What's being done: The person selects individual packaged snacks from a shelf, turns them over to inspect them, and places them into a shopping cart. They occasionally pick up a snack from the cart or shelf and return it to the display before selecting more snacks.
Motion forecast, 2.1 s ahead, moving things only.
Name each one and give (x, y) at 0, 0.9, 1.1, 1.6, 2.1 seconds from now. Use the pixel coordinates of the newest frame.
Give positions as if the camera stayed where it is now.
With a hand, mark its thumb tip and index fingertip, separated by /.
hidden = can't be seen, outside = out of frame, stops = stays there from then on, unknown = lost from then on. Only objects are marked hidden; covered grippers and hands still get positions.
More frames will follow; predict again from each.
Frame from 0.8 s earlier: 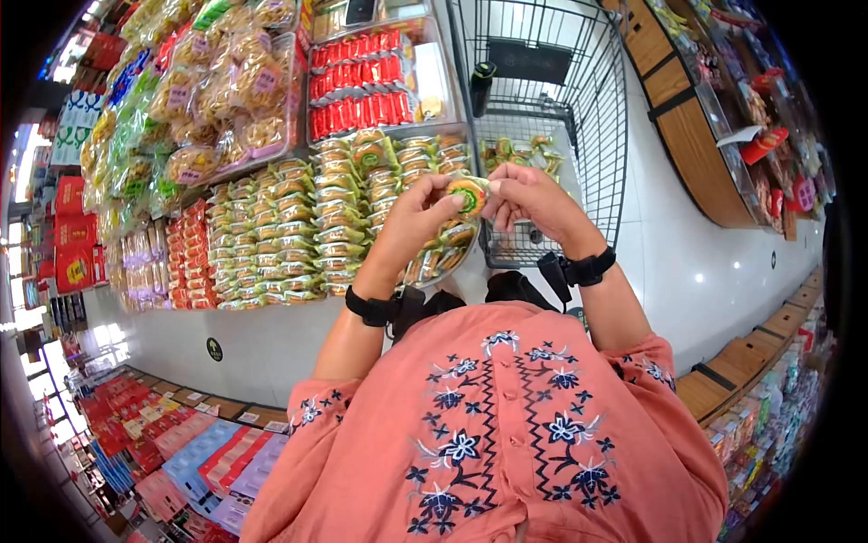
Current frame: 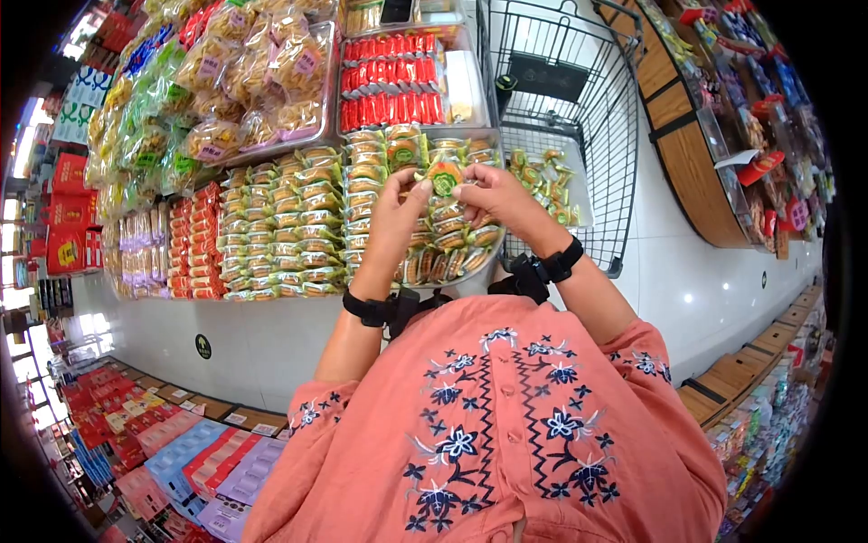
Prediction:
round pastry in green and orange wrapper: (445, 179) (405, 159) stops
left hand: (427, 183)/(424, 177) (372, 191)/(369, 184) (376, 190)/(372, 181) (402, 185)/(394, 172) (418, 177)/(405, 160)
right hand: (455, 189)/(455, 186) (415, 167)/(419, 151) (413, 165)/(417, 147) (412, 166)/(422, 146) (416, 165)/(428, 149)

